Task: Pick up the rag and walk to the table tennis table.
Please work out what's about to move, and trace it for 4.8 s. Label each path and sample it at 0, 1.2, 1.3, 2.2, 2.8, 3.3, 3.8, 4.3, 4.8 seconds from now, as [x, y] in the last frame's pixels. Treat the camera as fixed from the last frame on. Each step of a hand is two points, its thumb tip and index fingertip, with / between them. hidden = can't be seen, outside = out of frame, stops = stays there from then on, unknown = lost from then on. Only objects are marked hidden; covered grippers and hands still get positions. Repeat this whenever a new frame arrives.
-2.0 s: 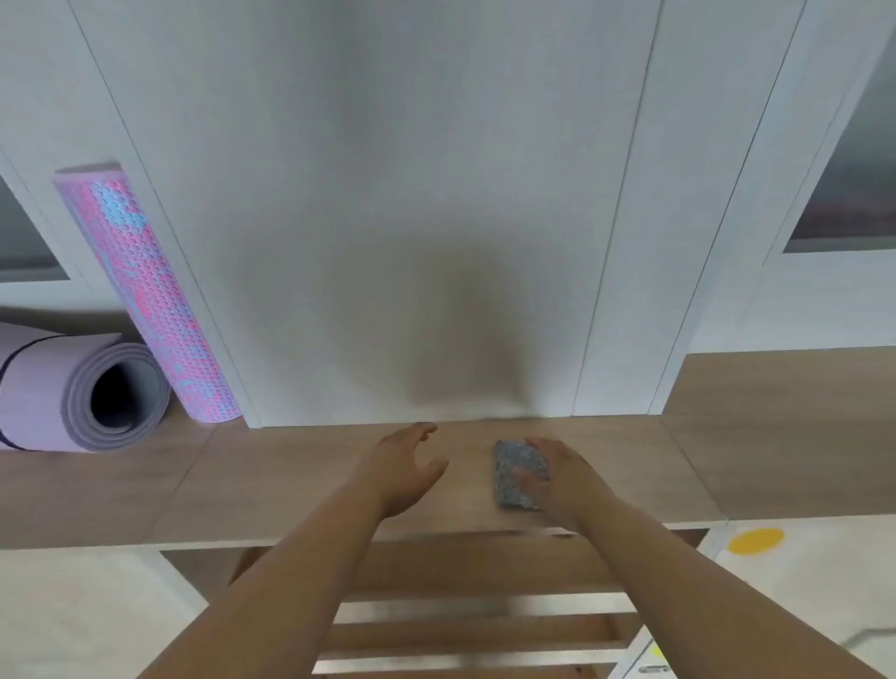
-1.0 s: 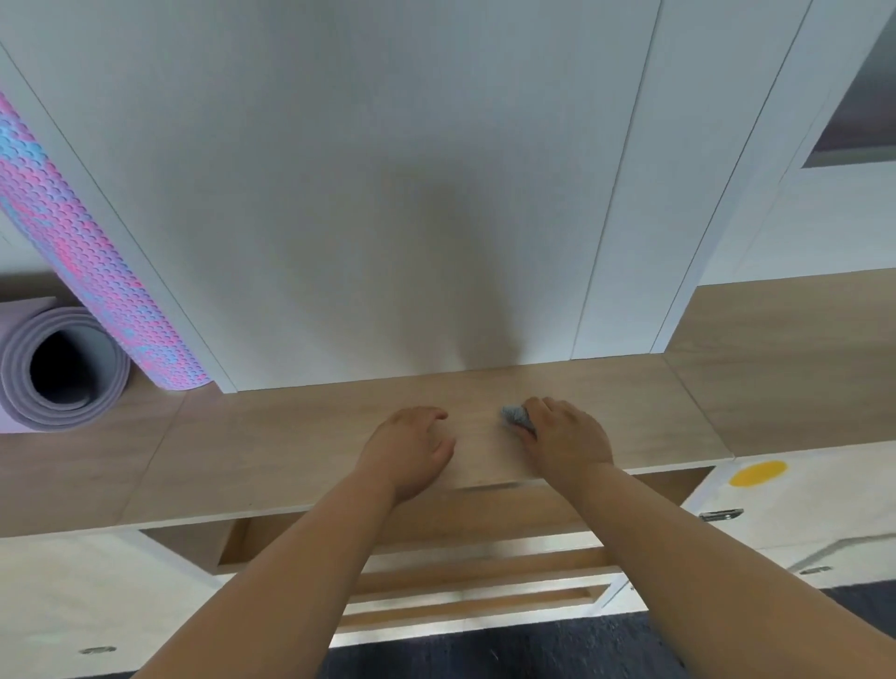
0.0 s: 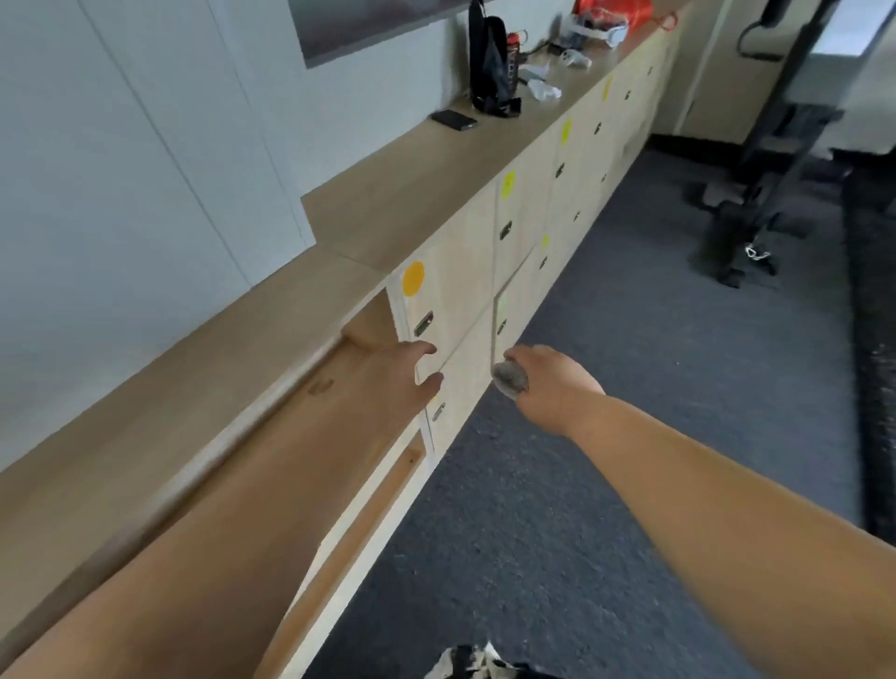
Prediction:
gray rag: [511, 377] outside outside hidden hidden hidden hidden hidden hidden
left hand: [438, 374]/[432, 351] outside outside unknown
right hand: [515, 384]/[506, 358] outside outside unknown

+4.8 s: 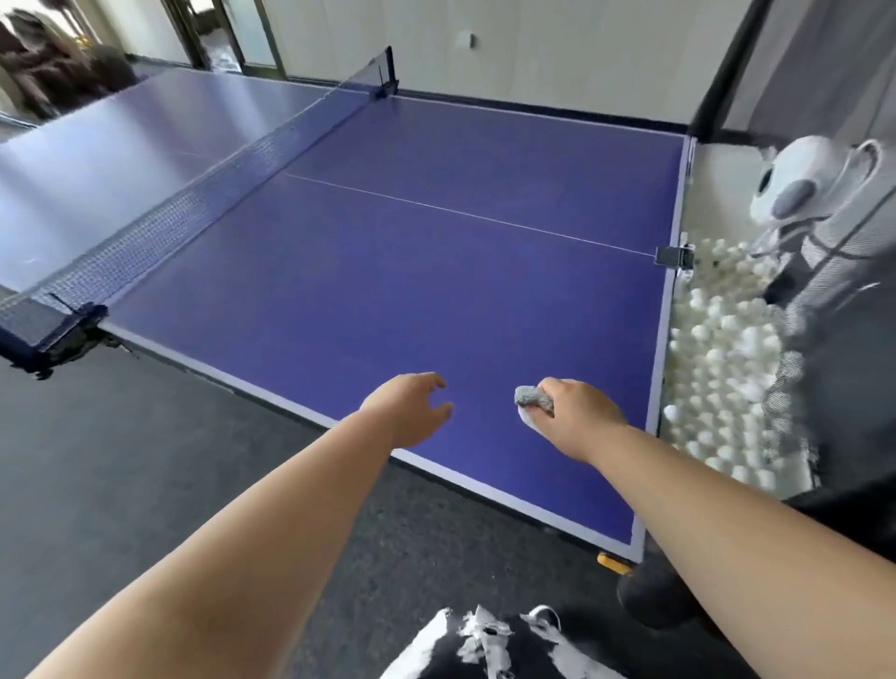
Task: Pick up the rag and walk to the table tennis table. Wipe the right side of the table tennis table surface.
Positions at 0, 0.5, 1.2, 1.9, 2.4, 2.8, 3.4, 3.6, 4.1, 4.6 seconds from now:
gray rag: [533, 402] [591, 344] [639, 302] [647, 277] [656, 270] [634, 288] [628, 291] [636, 256] [645, 274] [632, 301]
left hand: [450, 401]/[443, 380] [512, 337]/[505, 324] [567, 288]/[565, 283] [596, 278]/[591, 263] [593, 289]/[593, 269] stops
right hand: [525, 400]/[548, 411] [585, 342]/[603, 352] [638, 295]/[649, 312] [639, 284]/[652, 287] [631, 274]/[644, 265] [612, 302]/[615, 287] [616, 302]/[617, 282] [622, 262]/[639, 245] [637, 281]/[645, 266] [621, 310]/[623, 292]

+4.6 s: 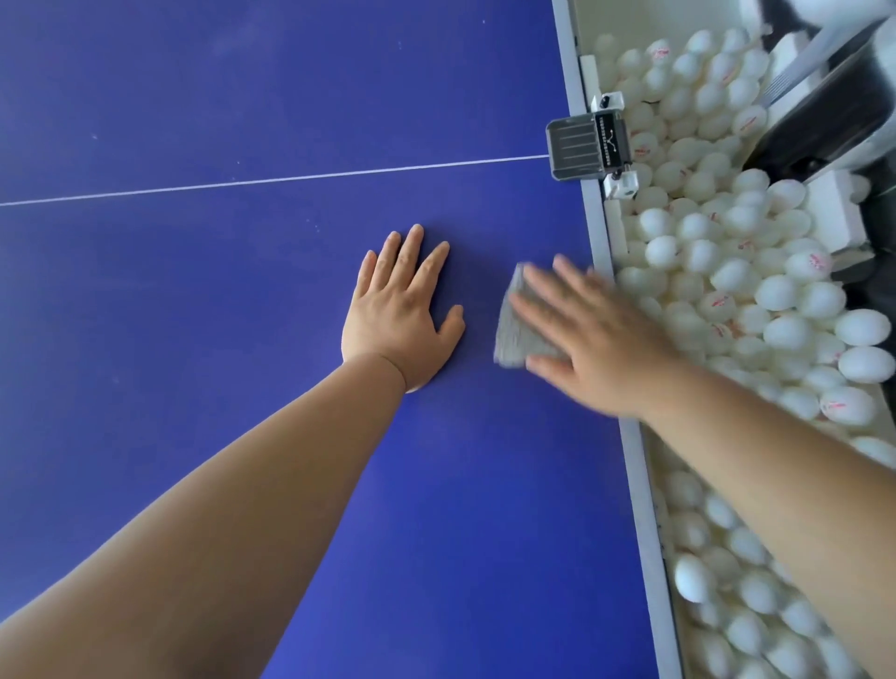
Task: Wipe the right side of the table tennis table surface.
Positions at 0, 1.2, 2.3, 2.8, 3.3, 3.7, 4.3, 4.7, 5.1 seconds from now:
gray rag: [542, 316] [549, 336] [544, 458] [544, 545] [569, 644] [531, 626] outside [588, 614] outside
left hand: [454, 305]/[436, 244] [453, 402]/[434, 334] [437, 539]/[420, 464] [434, 540]/[420, 465] [434, 539]/[421, 466] [435, 549]/[418, 472] outside/[412, 641] outside/[412, 642] outside/[414, 642]
right hand: [528, 353]/[517, 291] [534, 373]/[531, 309] [524, 499]/[508, 429] [525, 594]/[494, 519] outside/[519, 624] [508, 671]/[489, 593] outside [548, 668]/[575, 566] outside

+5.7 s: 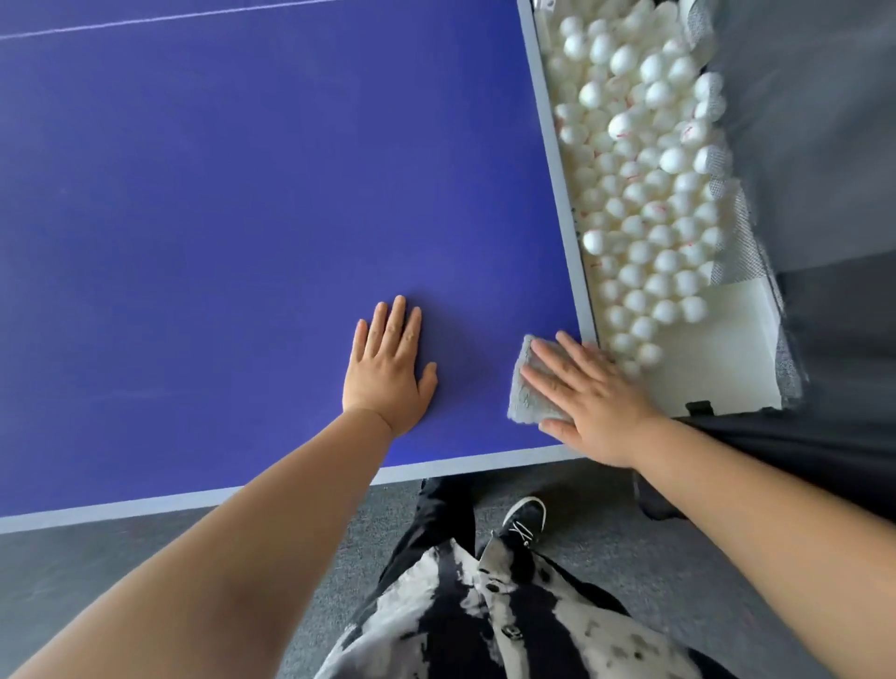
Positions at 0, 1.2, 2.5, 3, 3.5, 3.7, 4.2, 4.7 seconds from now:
gray rag: [550, 381] [486, 291] [416, 325] [439, 226] [479, 128] [416, 254] [407, 180] [436, 78]
left hand: [428, 361]/[409, 312] [363, 404]/[344, 355] [355, 332]/[340, 294] [371, 242]/[358, 207] [360, 180]/[336, 154] [359, 183]/[337, 150] [355, 184]/[340, 155] [338, 132]/[325, 100]
right hand: [544, 420]/[529, 363] [464, 321]/[470, 272] [401, 364]/[382, 314] [423, 258]/[414, 213] [456, 157]/[465, 110] [408, 286]/[379, 251] [398, 203]/[374, 167] [414, 105]/[417, 63]

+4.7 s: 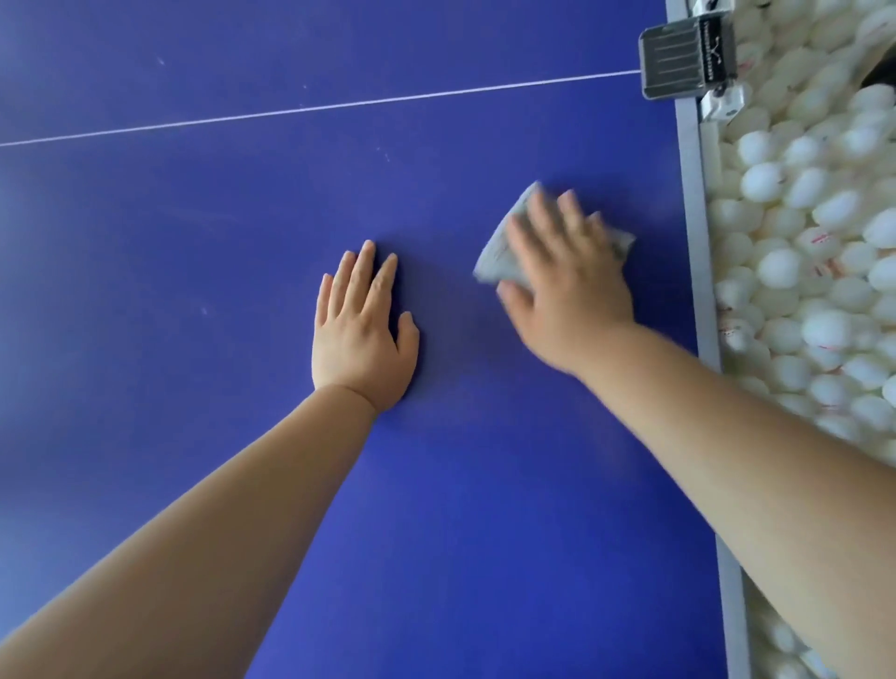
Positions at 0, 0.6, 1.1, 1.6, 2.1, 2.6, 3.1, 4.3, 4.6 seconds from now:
gray rag: [543, 242] [493, 248] [510, 132] [471, 115] [423, 111] [385, 122] [363, 164] [449, 102] [352, 286]
left hand: [398, 313]/[383, 259] [396, 314]/[382, 259] [394, 314]/[382, 258] [393, 316]/[365, 257] [340, 316]/[294, 270] [281, 319]/[255, 263] [277, 317]/[254, 262] [278, 317]/[240, 262] [280, 317]/[240, 263]
right hand: [506, 279]/[516, 215] [474, 284]/[458, 234] [474, 166]/[484, 111] [436, 153]/[449, 93] [394, 148]/[405, 87] [369, 147]/[367, 98] [357, 195]/[339, 140] [419, 130]/[432, 77] [359, 314]/[321, 279]

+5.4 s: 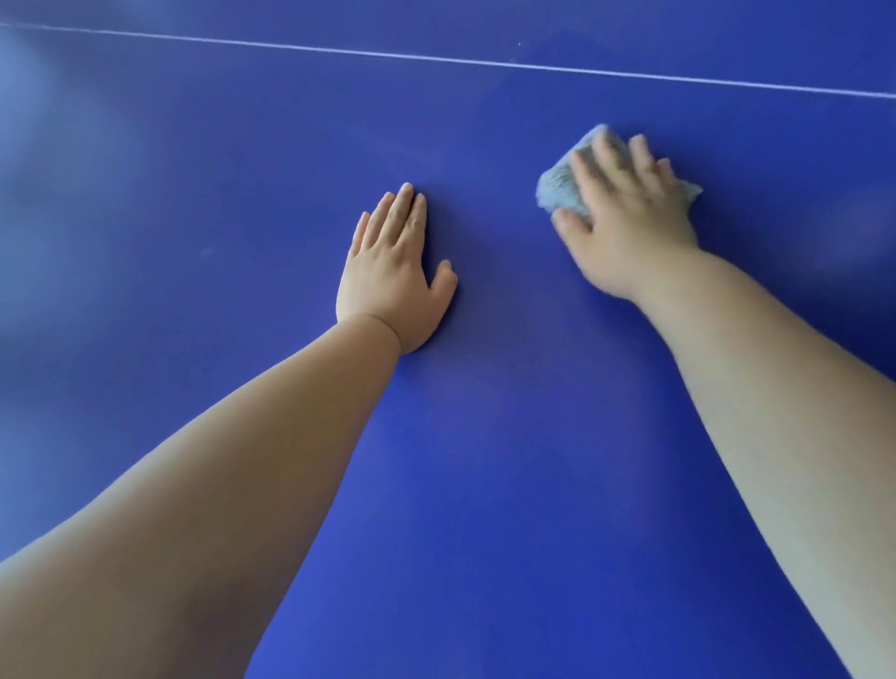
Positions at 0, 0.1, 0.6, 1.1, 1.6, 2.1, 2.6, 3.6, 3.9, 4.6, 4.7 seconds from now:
gray rag: [606, 182] [529, 269] [634, 281] [619, 282] [520, 231] [512, 321] [565, 456] outside [511, 422] outside outside
left hand: [440, 258]/[412, 197] [431, 267]/[404, 212] [402, 483]/[366, 407] [403, 481]/[367, 408] [397, 482]/[366, 407] [396, 482]/[366, 408] [396, 485]/[366, 409] [373, 618]/[358, 531] [361, 610]/[335, 526] [362, 607]/[328, 522] [362, 608]/[329, 521]
right hand: [557, 210]/[576, 150] [497, 306]/[493, 242] [592, 309]/[608, 254] [571, 304]/[603, 244] [490, 256]/[511, 188] [494, 359]/[487, 284] [572, 484]/[534, 425] outside [474, 456]/[481, 388] outside/[494, 670] outside

